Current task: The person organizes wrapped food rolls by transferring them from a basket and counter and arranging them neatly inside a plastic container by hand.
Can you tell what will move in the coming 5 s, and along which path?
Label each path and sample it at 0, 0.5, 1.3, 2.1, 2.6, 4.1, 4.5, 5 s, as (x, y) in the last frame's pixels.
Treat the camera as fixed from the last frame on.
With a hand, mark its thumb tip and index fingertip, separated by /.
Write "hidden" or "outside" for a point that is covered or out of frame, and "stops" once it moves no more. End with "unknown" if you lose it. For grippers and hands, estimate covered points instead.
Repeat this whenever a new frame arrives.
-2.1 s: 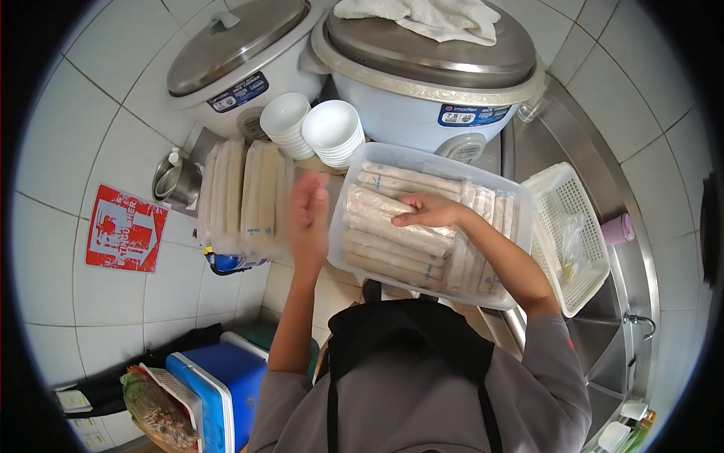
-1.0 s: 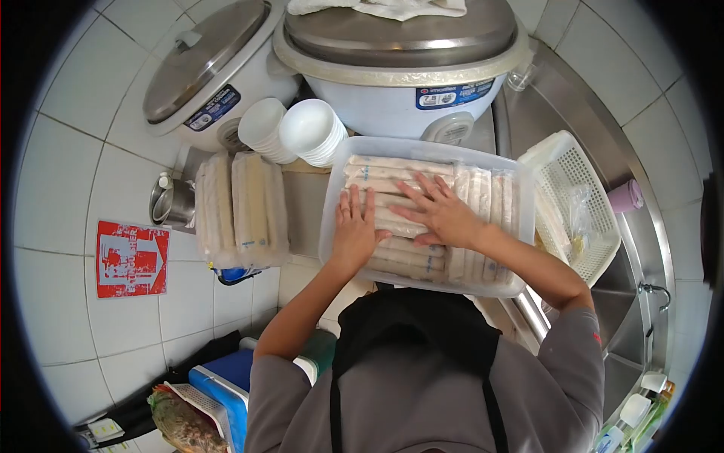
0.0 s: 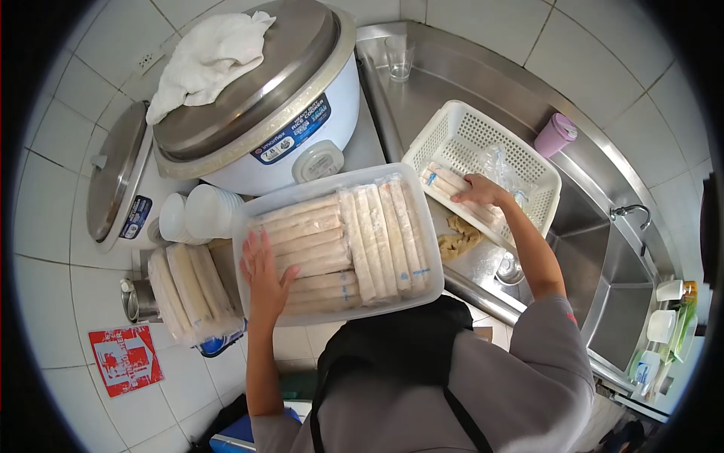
plastic-wrapped pack of rolls: (460, 194) (457, 170) (286, 306) (299, 300) (289, 302) stops
plastic-wrapped pack of rolls: (204, 289) (204, 289) (204, 289) (204, 289) (204, 289) (196, 284) (186, 291) (272, 240)
left hand: (300, 267)/(264, 235) (434, 199)/(433, 179) (245, 298)/(236, 278) unknown
right hand: (455, 201)/(463, 185) (467, 174)/(460, 158) (291, 303)/(301, 286) (319, 289)/(308, 250) (212, 296)/(208, 276) (187, 294)/(195, 293) (179, 305)/(184, 287) (288, 232)/(286, 226)

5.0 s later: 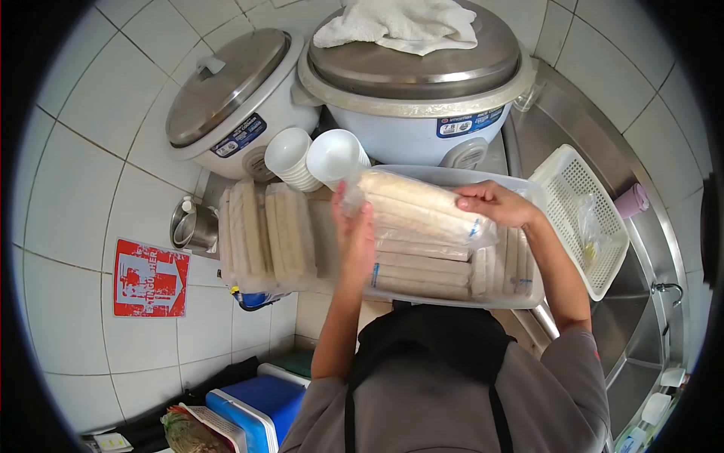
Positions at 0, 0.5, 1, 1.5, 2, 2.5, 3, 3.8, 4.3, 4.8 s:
plastic-wrapped pack of rolls: (419, 208) (513, 237) (527, 245) (528, 244) (450, 217) (421, 196) (426, 198) (400, 199) stops
plastic-wrapped pack of rolls: (291, 232) (291, 232) (291, 232) (291, 232) (291, 232) (291, 232) (291, 232) (287, 230) (283, 235) (385, 228)
left hand: (367, 206)/(351, 185) (502, 241)/(489, 219) (522, 244)/(503, 220) (523, 241)/(504, 223) (450, 236)/(434, 222) (408, 226)/(388, 190) (399, 216)/(408, 181) (283, 242)/(270, 237) (282, 244)/(273, 238) (402, 237)/(390, 217)
right hand: (459, 204)/(445, 200) (541, 252)/(527, 252) (541, 263)/(550, 262) (544, 257)/(552, 250) (495, 228)/(483, 219) (460, 182)/(454, 176) (458, 186)/(459, 173) (290, 235)/(309, 229) (291, 231)/(300, 221) (416, 222)/(409, 209)

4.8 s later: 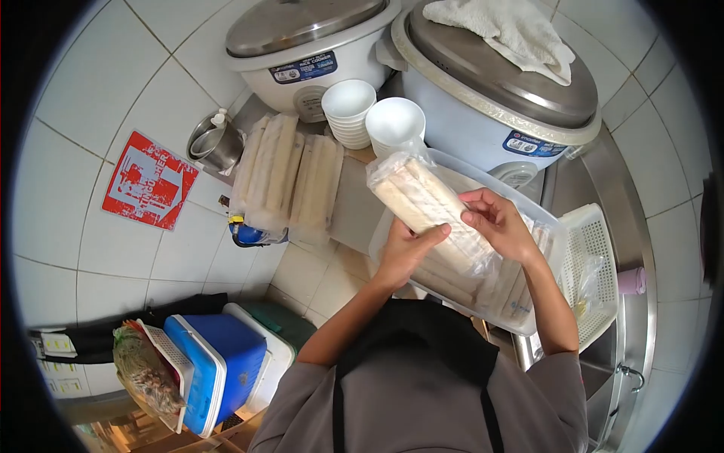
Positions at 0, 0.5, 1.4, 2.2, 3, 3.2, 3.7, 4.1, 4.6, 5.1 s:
plastic-wrapped pack of rolls: (431, 210) (457, 207) (454, 189) (468, 189) stops
plastic-wrapped pack of rolls: (275, 172) (275, 172) (275, 172) (275, 167) (267, 153) (329, 165) (453, 237) (454, 237) (452, 230) (448, 221)
left hand: (448, 224)/(441, 201) (470, 217)/(458, 204) (431, 217)/(406, 186) (267, 168)/(256, 166) (270, 156)/(279, 144) (343, 181)/(341, 156) (430, 227)/(429, 192) (436, 239)/(446, 208) (437, 231)/(437, 200) (262, 192)/(255, 188)
right hand: (465, 215)/(460, 201) (486, 208)/(480, 191) (470, 214)/(469, 187) (275, 168)/(282, 174) (295, 160)/(306, 145) (376, 197)/(374, 184) (474, 227)/(478, 233) (472, 227)/(475, 231) (477, 267)/(478, 241) (288, 185)/(296, 177)

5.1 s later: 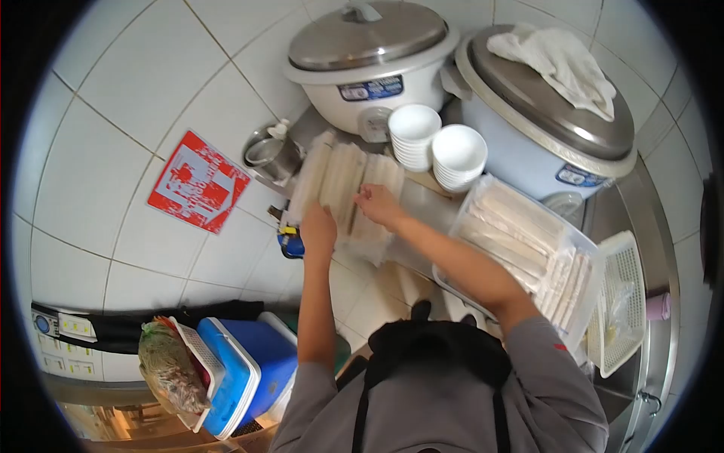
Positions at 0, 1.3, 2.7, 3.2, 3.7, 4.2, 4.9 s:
plastic-wrapped pack of rolls: (311, 176) (309, 180) (486, 290) (493, 293) stops
plastic-wrapped pack of rolls: (342, 185) (342, 185) (342, 185) (342, 185) (332, 188) (447, 211) (506, 265)
left hand: (328, 205)/(319, 201) (305, 177)/(302, 187) (469, 276)/(477, 257) (321, 195)/(312, 187) (332, 180)/(321, 184) (439, 228)/(424, 197) (492, 251)/(497, 231)
right hand: (353, 201)/(359, 194) (307, 178)/(318, 180) (508, 292)/(509, 283) (369, 202)/(372, 192) (336, 192)/(352, 184) (476, 216)/(468, 213) (528, 248)/(531, 246)

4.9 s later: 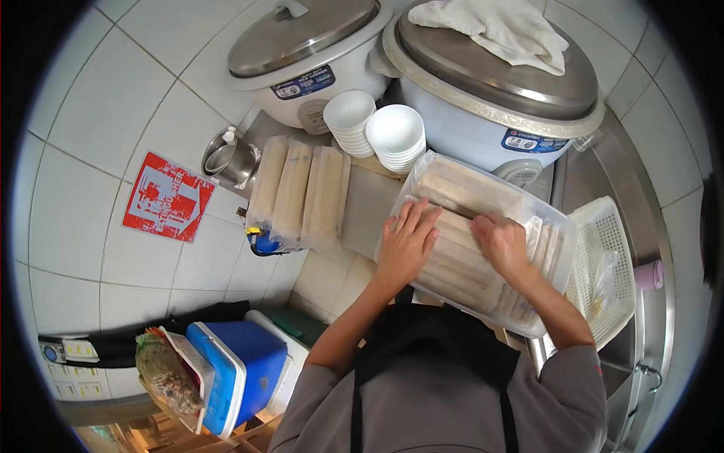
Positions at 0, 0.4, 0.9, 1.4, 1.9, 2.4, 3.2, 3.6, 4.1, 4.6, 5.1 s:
plastic-wrapped pack of rolls: (455, 246) (452, 226) stops
plastic-wrapped pack of rolls: (267, 181) (267, 181) (267, 181) (244, 176) (390, 236) (444, 270) stops
plastic-wrapped pack of rolls: (292, 191) (292, 191) (292, 191) (292, 191) (292, 191) (292, 191) (292, 191) (292, 191) (286, 175) (287, 179) (354, 207)
left hand: (434, 232)/(438, 210) (361, 203)/(348, 176) (262, 179)/(258, 184) (235, 183)/(243, 179) (404, 275)/(412, 243) (422, 256)/(434, 233) (357, 217)/(351, 180) (275, 193)/(272, 182) (291, 184)/(280, 188) (289, 178)/(273, 179) (342, 217)/(345, 191)
right hand: (474, 226)/(479, 223) (464, 214)/(470, 207) (265, 188)/(269, 182) (250, 187)/(264, 173) (422, 273)/(440, 244) (464, 276)/(476, 266) (459, 219)/(476, 194) (313, 200)/(321, 182) (287, 200)/(291, 189) (285, 193)/(294, 184) (355, 235)/(359, 222)

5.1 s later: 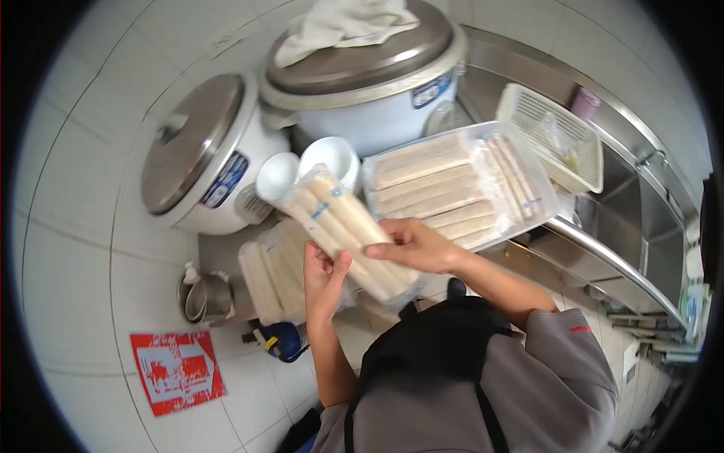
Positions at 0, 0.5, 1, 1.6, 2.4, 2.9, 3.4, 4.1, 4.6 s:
plastic-wrapped pack of rolls: (350, 236) (516, 170) (504, 171) (510, 183) stops
plastic-wrapped pack of rolls: (294, 260) (294, 260) (294, 260) (304, 264) (364, 204) (531, 166) (526, 168) (521, 163) (518, 158)
left hand: (346, 251)/(330, 233) (408, 234)/(396, 216) (357, 249)/(341, 228) (296, 268)/(286, 269) (351, 215)/(331, 198) (517, 185)/(513, 176) (505, 172)/(511, 146) (504, 175)/(513, 150) (527, 171)/(520, 173)
right hand: (371, 252)/(363, 245) (520, 167)/(519, 172) (506, 169)/(507, 173) (355, 247)/(342, 234) (407, 230)/(396, 215) (552, 172)/(551, 176) (546, 168)/(542, 165) (526, 200)/(531, 181) (526, 205)/(534, 181)

